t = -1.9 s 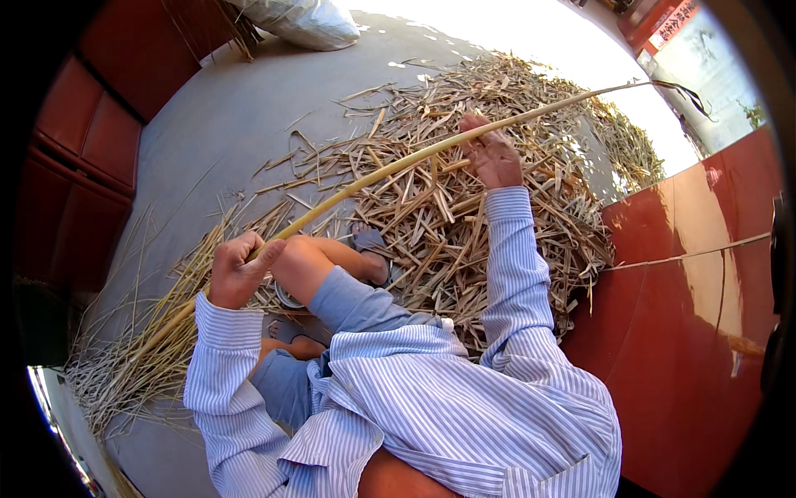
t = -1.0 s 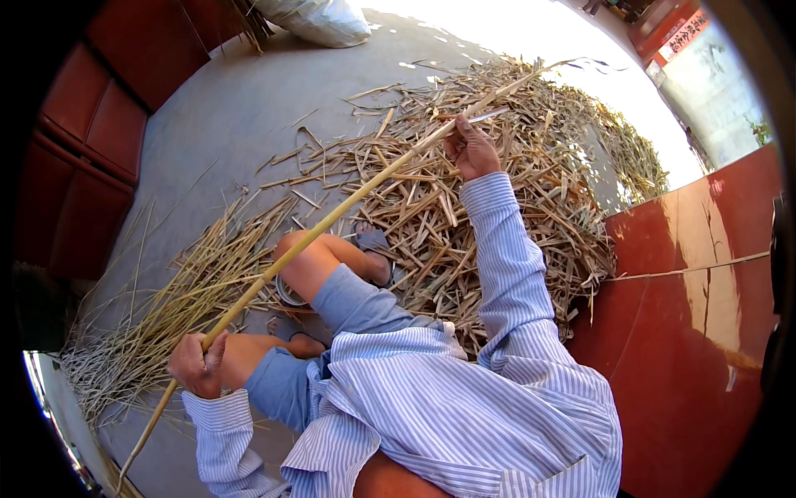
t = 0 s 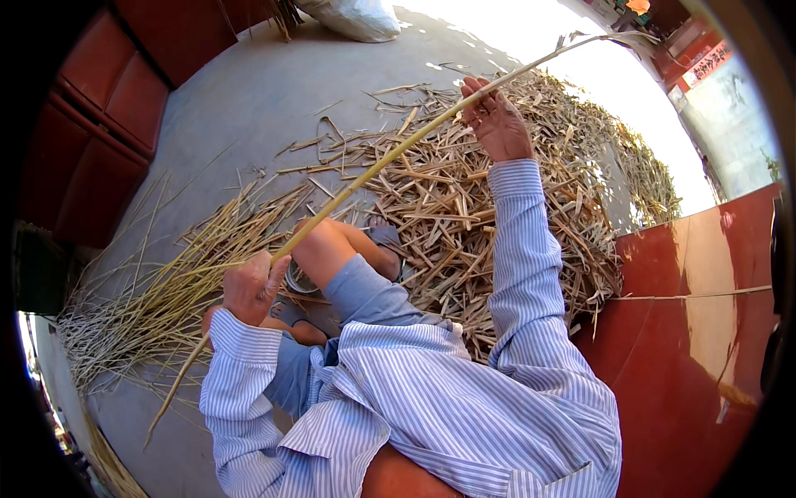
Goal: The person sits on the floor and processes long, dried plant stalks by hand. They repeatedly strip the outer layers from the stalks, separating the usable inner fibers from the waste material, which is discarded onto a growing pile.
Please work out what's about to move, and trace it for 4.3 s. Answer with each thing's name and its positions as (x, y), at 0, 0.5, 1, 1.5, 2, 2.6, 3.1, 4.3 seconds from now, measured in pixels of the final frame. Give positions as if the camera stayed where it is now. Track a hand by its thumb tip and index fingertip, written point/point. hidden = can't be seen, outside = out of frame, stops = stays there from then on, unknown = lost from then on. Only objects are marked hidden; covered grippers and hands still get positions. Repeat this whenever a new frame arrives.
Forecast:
long dried yellow stalk: (342, 197) (322, 216) (306, 232) (283, 268) (290, 218) (335, 204) stops
left hand: (286, 260)/(265, 273) (242, 312)/(228, 324) (269, 279)/(256, 286) (254, 286)/(264, 307) (287, 236)/(273, 241) (290, 246)/(278, 256) (291, 258)/(278, 262) (297, 239)/(286, 249)
right hand: (499, 96)/(479, 86) (444, 110)/(435, 114) (401, 132)/(398, 145) (431, 123)/(415, 121) (355, 144)/(348, 152) (486, 129)/(475, 128) (411, 134)/(408, 140) (475, 143)/(462, 135)

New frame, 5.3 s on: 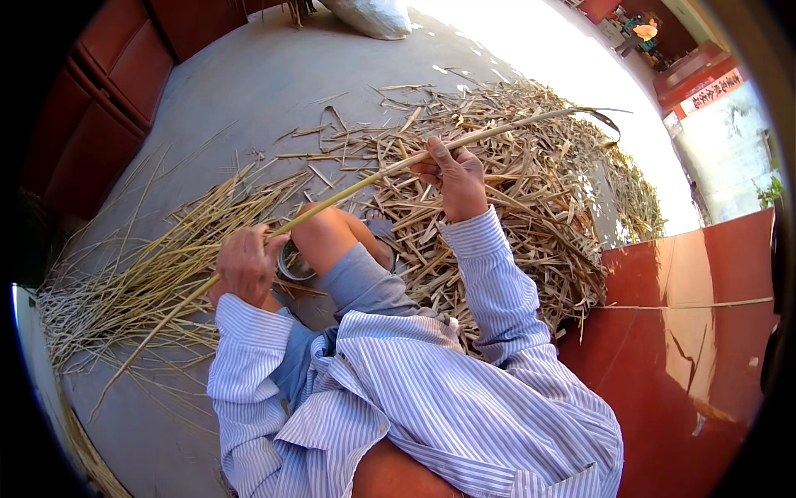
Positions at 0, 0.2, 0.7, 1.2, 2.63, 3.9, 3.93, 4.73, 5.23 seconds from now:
long dried yellow stalk: (330, 202) (337, 210) (339, 196) (339, 151) (365, 190) (356, 211) (357, 211) (366, 196) (368, 207)
left hand: (286, 238)/(266, 231) (342, 220)/(325, 216) (340, 198)/(321, 209) (339, 163)/(319, 168) (368, 197)/(349, 198) (355, 212)/(336, 219) (356, 214)/(338, 220) (379, 201)/(354, 200) (374, 200)/(353, 223)
right hand: (432, 140)/(424, 152) (401, 159)/(394, 168) (414, 159)/(403, 157) (480, 168)/(468, 168) (435, 143)/(428, 143) (483, 183)/(473, 181) (483, 184)/(473, 183) (463, 179)/(458, 176) (439, 167)/(427, 160)

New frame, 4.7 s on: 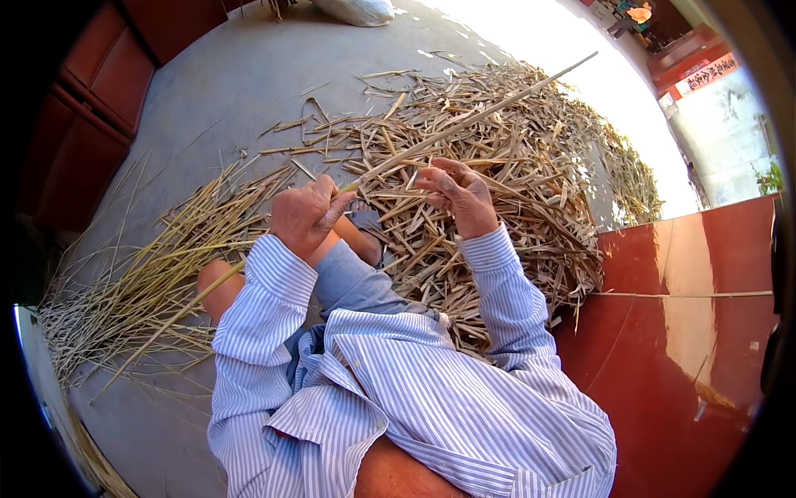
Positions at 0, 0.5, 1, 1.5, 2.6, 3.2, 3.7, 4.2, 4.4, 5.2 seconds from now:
long dried yellow stalk: (338, 193) (338, 205) (303, 196) (261, 182) (292, 155) (289, 162) (279, 174) (291, 175) (292, 184) (294, 192)
left hand: (352, 198)/(327, 198) (343, 199)/(326, 223) (329, 199)/(313, 191) (290, 161)/(280, 155) (264, 180)/(247, 183) (237, 205)/(228, 216) (213, 233)/(198, 238) (226, 235)/(213, 242) (228, 242)/(211, 248) (213, 263)/(197, 271)
right hand: (443, 168)/(438, 165) (411, 159)/(399, 151) (441, 107)/(428, 111) (391, 97)/(380, 98) (417, 86)/(406, 93) (460, 79)/(449, 77) (539, 88)/(528, 93) (493, 91)/(482, 85) (495, 89)/(486, 93) (538, 92)/(526, 85)

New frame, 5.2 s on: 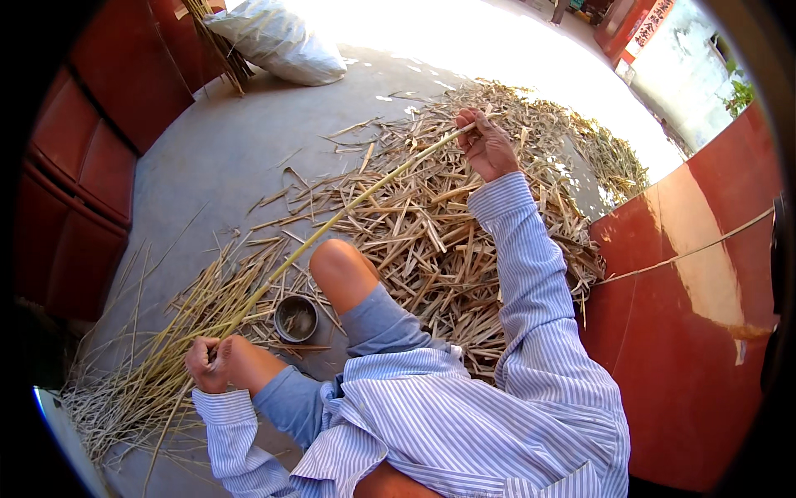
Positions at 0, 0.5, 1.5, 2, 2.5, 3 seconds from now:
long dried yellow stalk: (284, 266) (291, 289) (185, 368) (132, 334) (151, 370) (151, 370)
left hand: (228, 338)/(215, 348) (234, 346)/(219, 355) (222, 337)/(216, 341) (147, 320)/(141, 315) (275, 428)/(268, 428) (318, 440)/(316, 443)
right hand: (480, 114)/(468, 111) (483, 127)/(475, 138) (472, 160)/(467, 165) (398, 174)/(395, 181) (248, 233)/(244, 240) (227, 241)/(233, 249)

